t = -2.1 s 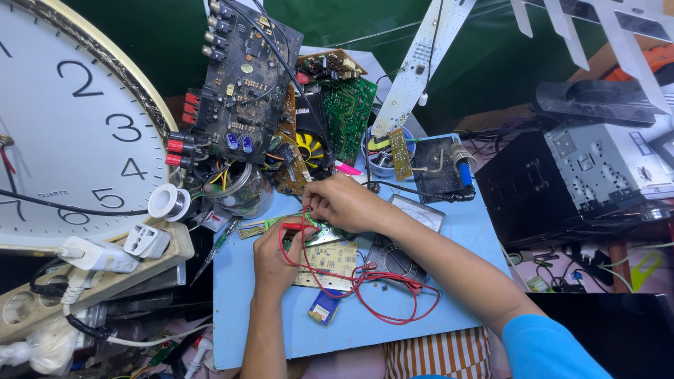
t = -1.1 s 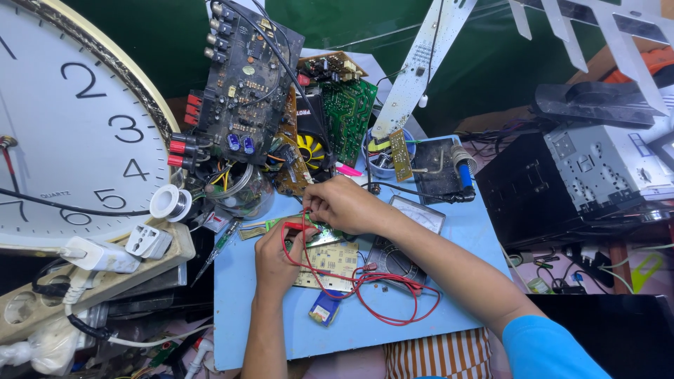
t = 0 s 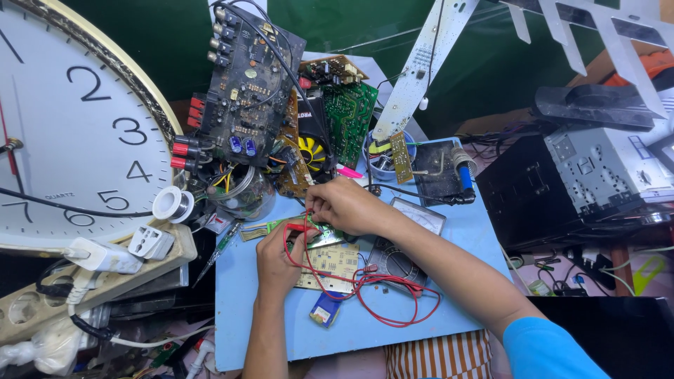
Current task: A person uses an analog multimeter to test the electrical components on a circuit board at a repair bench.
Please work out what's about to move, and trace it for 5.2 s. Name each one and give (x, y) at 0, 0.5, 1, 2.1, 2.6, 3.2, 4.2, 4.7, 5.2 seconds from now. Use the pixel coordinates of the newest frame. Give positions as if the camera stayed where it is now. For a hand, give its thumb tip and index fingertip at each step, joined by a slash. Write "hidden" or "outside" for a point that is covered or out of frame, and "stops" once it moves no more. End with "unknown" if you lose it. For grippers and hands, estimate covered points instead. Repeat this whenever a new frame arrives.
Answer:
red multimeter probe: (298, 227) (299, 227) (305, 234) (306, 229) (306, 231) (310, 231) (312, 230) (309, 230) (303, 232)
thin red test lead wire: (306, 217) (307, 216) (312, 221) (311, 217) (310, 220) (310, 219) (330, 221) (323, 227) (317, 233)
left hand: (310, 228)/(312, 227) (313, 225)/(312, 227) (319, 231)/(316, 233) (322, 227)/(317, 227) (319, 226)/(320, 229) (322, 227)/(323, 226) (326, 226)/(323, 229) (321, 227)/(319, 230) (319, 227)/(317, 227)
right hand: (315, 218)/(313, 212) (314, 217)/(312, 212) (317, 217)/(315, 212) (316, 217)/(319, 212) (318, 217)/(318, 212) (320, 214)/(317, 211) (342, 212)/(331, 221) (336, 218)/(329, 223) (338, 222)/(326, 225)

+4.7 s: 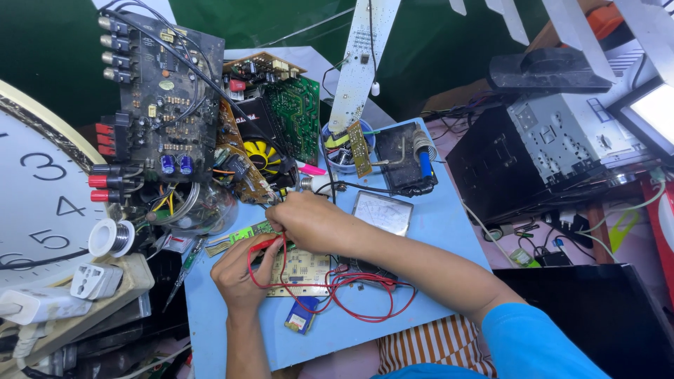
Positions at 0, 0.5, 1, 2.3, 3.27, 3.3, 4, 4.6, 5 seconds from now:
red multimeter probe: (264, 244) (260, 246) (257, 244) (264, 243) (261, 243) (261, 244) (251, 242) stops
thin red test lead wire: (283, 236) (279, 242) (276, 237) (274, 224) (276, 220) (276, 221) (267, 222) (274, 223) (274, 226)
small green circuit board: (272, 235) (270, 238) (273, 248) (279, 235) stops
left hand: (277, 239)/(275, 242) (276, 238)/(274, 239) (274, 240)/(272, 240) (275, 238)/(274, 237) (275, 236)/(272, 235) (275, 236)/(272, 235) (269, 232)/(264, 232) stops
right hand: (296, 225)/(289, 231) (300, 228)/(288, 233) (299, 227)/(289, 233) (282, 218)/(282, 215) (281, 217)/(283, 214) (281, 217)/(283, 214) (285, 218)/(284, 214) (286, 219)/(289, 211) (292, 217)/(290, 212)

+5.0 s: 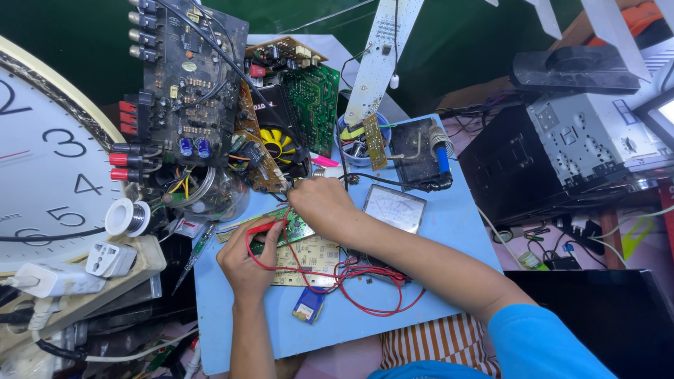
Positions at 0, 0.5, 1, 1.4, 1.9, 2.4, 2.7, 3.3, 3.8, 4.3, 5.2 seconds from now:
red multimeter probe: (263, 227) (260, 226) (254, 226) (257, 229) (234, 235) stops
thin red test lead wire: (286, 214) (284, 206) (280, 209) (280, 212) (260, 202) stops
small green circuit board: (290, 226) (289, 225) (288, 227) (287, 228) (282, 226) (282, 227) (280, 229) stops
left hand: (278, 220)/(276, 219) (276, 219)/(274, 218) (270, 218)/(268, 217) (271, 219)/(268, 215) (248, 223)/(244, 219) (247, 224)/(243, 217) (246, 225)/(243, 219) (246, 225)/(245, 221) stops
right hand: (305, 206)/(303, 201) (303, 198)/(302, 200) (298, 206)/(290, 200) (292, 210)/(284, 206) (306, 200)/(293, 194) (297, 195)/(291, 191) (291, 200)/(284, 195) (292, 213)/(286, 209) (289, 210)/(284, 209) (292, 212)/(283, 209) (283, 209)/(277, 208)

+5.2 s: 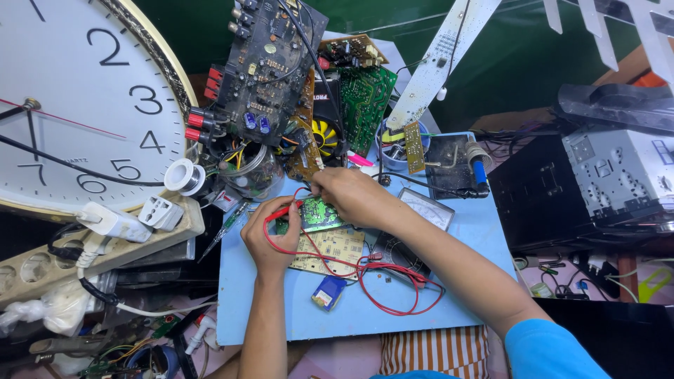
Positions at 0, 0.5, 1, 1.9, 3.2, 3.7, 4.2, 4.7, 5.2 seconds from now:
red multimeter probe: (280, 213) (290, 223) (291, 225) (282, 229) (276, 239) (270, 235) (271, 247) (254, 247) (269, 231)
thin red test lead wire: (301, 188) (308, 208) (311, 211) (303, 205) (294, 213) (291, 212) (283, 220) stops
left hand: (291, 202)/(293, 198) (306, 206)/(304, 201) (314, 207)/(307, 205) (300, 202)/(301, 204) (294, 201)/(293, 200) (292, 205)/(282, 197) (258, 276)/(267, 209) (241, 258)/(255, 213) (246, 236)/(266, 211)
right hand: (324, 195)/(319, 194) (316, 201)/(309, 201) (315, 200)/(310, 199) (312, 199)/(311, 193) (292, 207)/(290, 203) (304, 194)/(303, 189) (358, 187)/(363, 185) (393, 195)/(389, 203) (328, 214)/(325, 204)

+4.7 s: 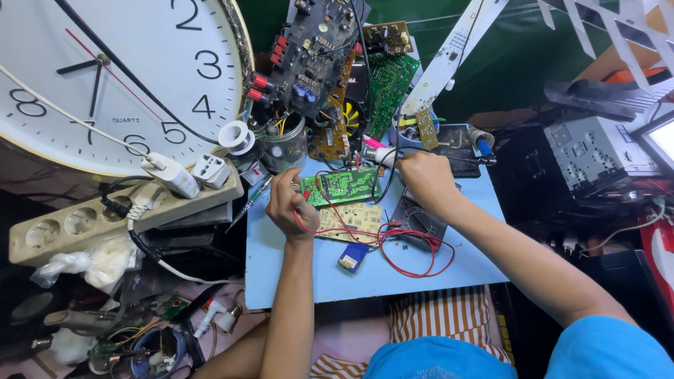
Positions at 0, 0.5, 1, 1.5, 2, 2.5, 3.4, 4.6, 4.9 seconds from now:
red multimeter probe: (304, 197) (314, 187) (312, 181) (324, 172) (341, 175) (342, 173) (334, 174) (344, 170) (352, 171)
thin red test lead wire: (319, 183) (319, 183) (337, 173) (340, 146) (346, 166) (341, 169) (333, 176) (339, 172) (342, 171)
small green circuit board: (339, 187) (339, 187) (339, 187) (349, 178) (348, 179) (348, 180) (343, 186) (347, 178) (350, 177)
left hand: (298, 202)/(302, 170) (299, 186)/(307, 172) (333, 171)/(317, 167) (329, 166)/(328, 161) (346, 174)/(346, 166) (342, 174)/(344, 167) (346, 176)/(343, 169) (350, 171)/(353, 169) (358, 170)/(357, 167)
right hand: (411, 167)/(408, 174) (363, 174)/(361, 165) (346, 162)/(337, 164) (350, 139)/(349, 144) (356, 164)/(352, 165) (353, 167)/(352, 165) (353, 174)/(348, 170) (357, 170)/(356, 167) (363, 166)/(359, 167)

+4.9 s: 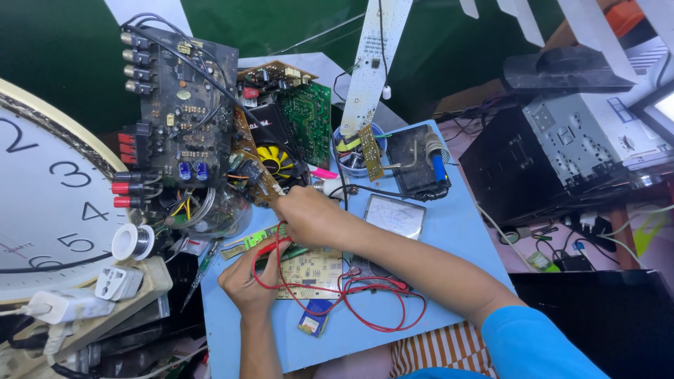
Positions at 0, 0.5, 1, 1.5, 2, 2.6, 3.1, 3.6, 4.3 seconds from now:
left hand: (279, 242)/(277, 239) (278, 242)/(274, 238) (279, 243)/(280, 242) (280, 243)/(279, 239) (282, 242)/(278, 238) (285, 245)/(285, 241) (283, 242)/(277, 238) (267, 238)/(263, 235) (270, 239)/(267, 235)
right hand: (298, 221)/(294, 223) (294, 222)/(292, 222) (296, 221)/(293, 221) (296, 219)/(294, 222) (293, 226)/(290, 220) (298, 224)/(286, 216) (295, 228)/(300, 222) (283, 231)/(285, 224) (280, 236)/(284, 225)

